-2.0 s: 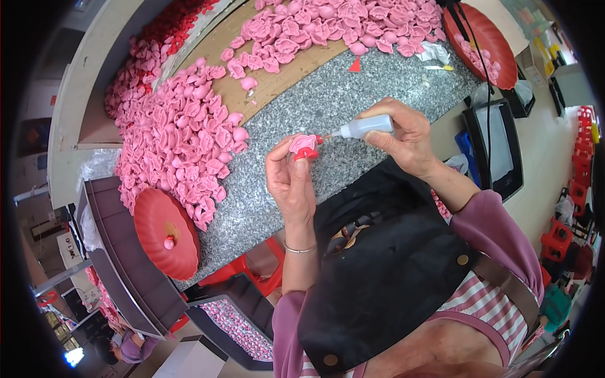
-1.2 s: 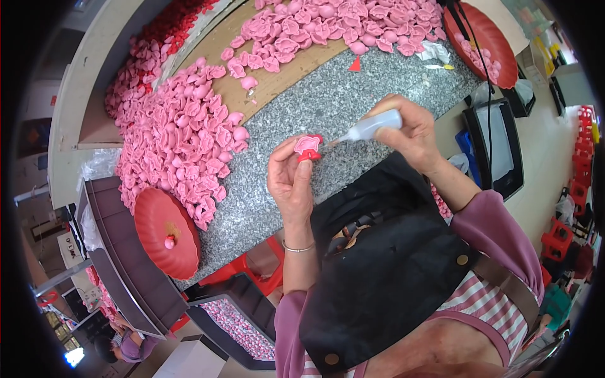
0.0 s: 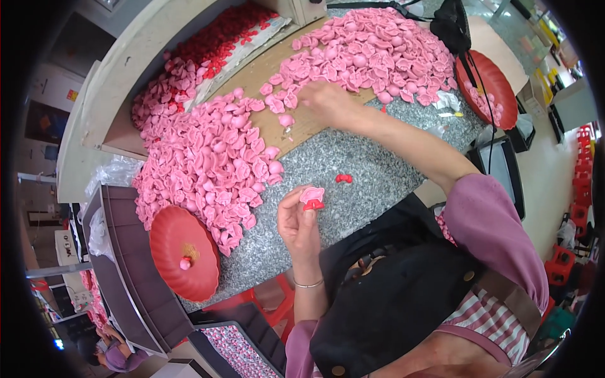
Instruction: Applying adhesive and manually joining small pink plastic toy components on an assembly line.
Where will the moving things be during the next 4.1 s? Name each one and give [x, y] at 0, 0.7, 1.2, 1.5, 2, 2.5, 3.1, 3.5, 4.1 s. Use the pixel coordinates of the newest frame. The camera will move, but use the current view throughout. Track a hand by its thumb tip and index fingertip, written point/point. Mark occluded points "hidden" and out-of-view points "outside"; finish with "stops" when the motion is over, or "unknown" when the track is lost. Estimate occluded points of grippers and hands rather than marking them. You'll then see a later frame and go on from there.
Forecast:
pink toy shell with red feet: [312, 198] [326, 199] [331, 194] [335, 196] [338, 198] [341, 197] [338, 198] [339, 197] [340, 193]
pink toy half shell: hidden [357, 148] [345, 187] [344, 188] [346, 191] [347, 192] [343, 197] stops
left hand: [310, 212]/[299, 193] [320, 210]/[316, 188] [326, 201]/[323, 183] [332, 202]/[326, 185] [338, 204]/[332, 186] [341, 204]/[336, 187] [347, 210]/[331, 182] [345, 207]/[333, 190] [345, 203]/[332, 190]
right hand: [311, 109]/[307, 103] [361, 150]/[362, 146] [350, 195]/[343, 180] [347, 196]/[342, 182] [351, 199]/[344, 186] [352, 199]/[346, 188] [348, 206]/[339, 188] [347, 208]/[338, 188] [347, 199]/[340, 187]

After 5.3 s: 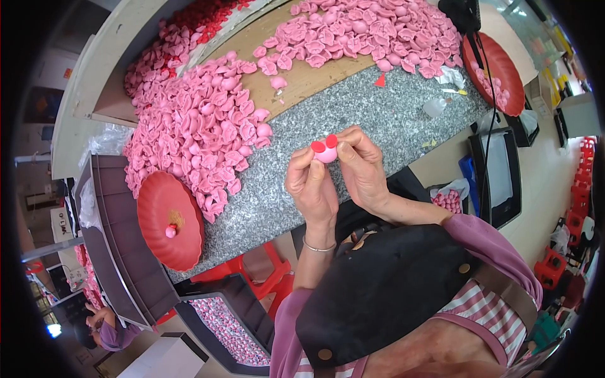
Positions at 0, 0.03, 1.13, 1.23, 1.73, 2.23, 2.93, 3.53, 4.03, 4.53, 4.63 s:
pink toy shell with red feet: [325, 150] [325, 150] [325, 151] [323, 151] [312, 154] [317, 151] [322, 158] [309, 155] [313, 154] [190, 235] [190, 236]
pink toy half shell: [326, 154] [326, 154] [326, 155] [324, 155] [317, 152] [321, 147] [326, 155] [305, 156] [310, 156] [189, 235] [189, 235]
left hand: [316, 164]/[312, 153] [316, 164]/[313, 153] [317, 164]/[312, 152] [316, 164]/[309, 151] [328, 160]/[306, 146] [327, 155]/[309, 147] [331, 158]/[319, 156] [319, 165]/[293, 147] [322, 163]/[299, 149] [196, 231]/[182, 233] [192, 233]/[179, 234]
right hand: [340, 147]/[337, 151] [340, 147]/[337, 151] [343, 145]/[338, 149] [342, 145]/[336, 146] [321, 165]/[314, 139] [321, 164]/[317, 140] [331, 164]/[319, 148] [334, 162]/[326, 138] [339, 168]/[333, 147] [435, 131]/[460, 120] [439, 122]/[465, 107]

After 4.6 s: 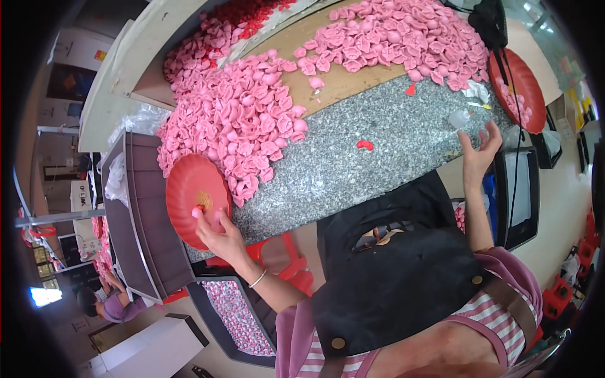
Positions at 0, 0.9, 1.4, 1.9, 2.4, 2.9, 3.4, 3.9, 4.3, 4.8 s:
translucent glue bottle: [458, 118] [429, 129] [433, 112] [446, 113] stops
pink toy shell with red feet: [217, 216] [203, 225] stops
pink toy half shell: [217, 215] [202, 226] stops
pink toy half shell: hidden [343, 141] [336, 150] [328, 152] [353, 155] [353, 155] [352, 151] [348, 148] [347, 149] [354, 150]
red plastic toy feet: [365, 145] [365, 145] [365, 145] [365, 145] [359, 130] [365, 138] [374, 142] [373, 143] [367, 149] [364, 147]
left hand: [220, 213]/[207, 212] [347, 148]/[341, 128] [343, 157]/[338, 140] [328, 152]/[323, 142] [350, 154]/[347, 146] [350, 153]/[349, 144] [350, 148]/[348, 140] [347, 149]/[344, 140] [348, 152]/[342, 142] [355, 154]/[350, 145]
right hand: [463, 134]/[488, 122] [432, 131]/[421, 109] [420, 122]/[422, 104] [376, 154]/[375, 136] [370, 135]/[365, 127] [368, 148]/[362, 138] [371, 152]/[362, 139] stops

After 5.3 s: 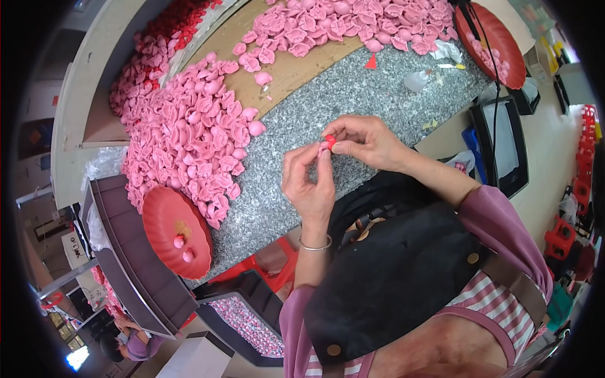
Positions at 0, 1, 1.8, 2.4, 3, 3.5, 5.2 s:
translucent glue bottle: [416, 80] [416, 80] [416, 80] [416, 80] [398, 102] [380, 125] hidden
pink toy half shell: [324, 148] [322, 154] [317, 141] [319, 126] [320, 137] hidden [332, 142]
red plastic toy feet: [330, 141] [324, 144] [322, 133] [323, 138] [313, 146] hidden [322, 149]
left hand: [324, 153]/[317, 146] [322, 155]/[319, 145] [322, 146]/[312, 130] [323, 142]/[313, 115] [307, 150]/[310, 124] unknown
right hand: [335, 148]/[326, 138] [330, 151]/[321, 143] [324, 143]/[314, 133] [414, 115]/[440, 92] [402, 109]/[394, 85] [377, 141]/[376, 111] unknown

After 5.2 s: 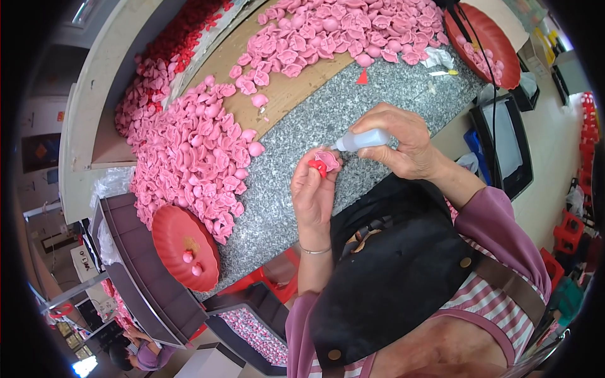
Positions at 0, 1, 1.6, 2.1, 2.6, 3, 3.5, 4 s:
pink toy half shell: [327, 160] [326, 159] [325, 160] [324, 159] [315, 157] stops
left hand: [311, 170]/[319, 146] [312, 172]/[317, 147] [312, 171]/[316, 148] [313, 172]/[315, 148] [307, 170]/[304, 146] stops

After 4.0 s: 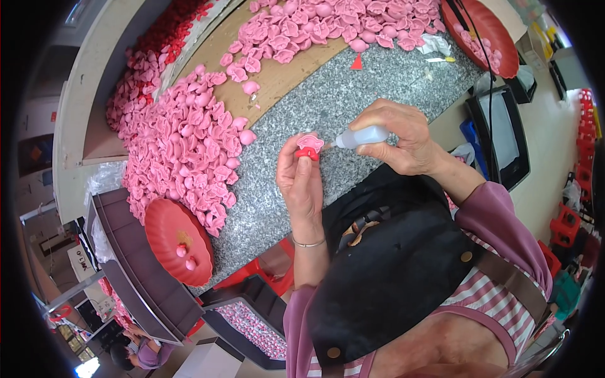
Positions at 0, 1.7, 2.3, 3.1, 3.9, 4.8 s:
translucent glue bottle: [362, 137] [361, 120] [363, 117] hidden [367, 127] [370, 135]
pink toy half shell: [310, 144] [319, 155] [319, 157] [310, 152] [309, 149] [308, 147]
left hand: [304, 159]/[296, 134] [298, 168]/[309, 138] [298, 166]/[311, 139] [293, 165]/[299, 137] [296, 165]/[298, 138] [302, 165]/[294, 139]
right hand: [360, 153]/[356, 129] [363, 130]/[355, 113] [366, 126]/[358, 109] unknown

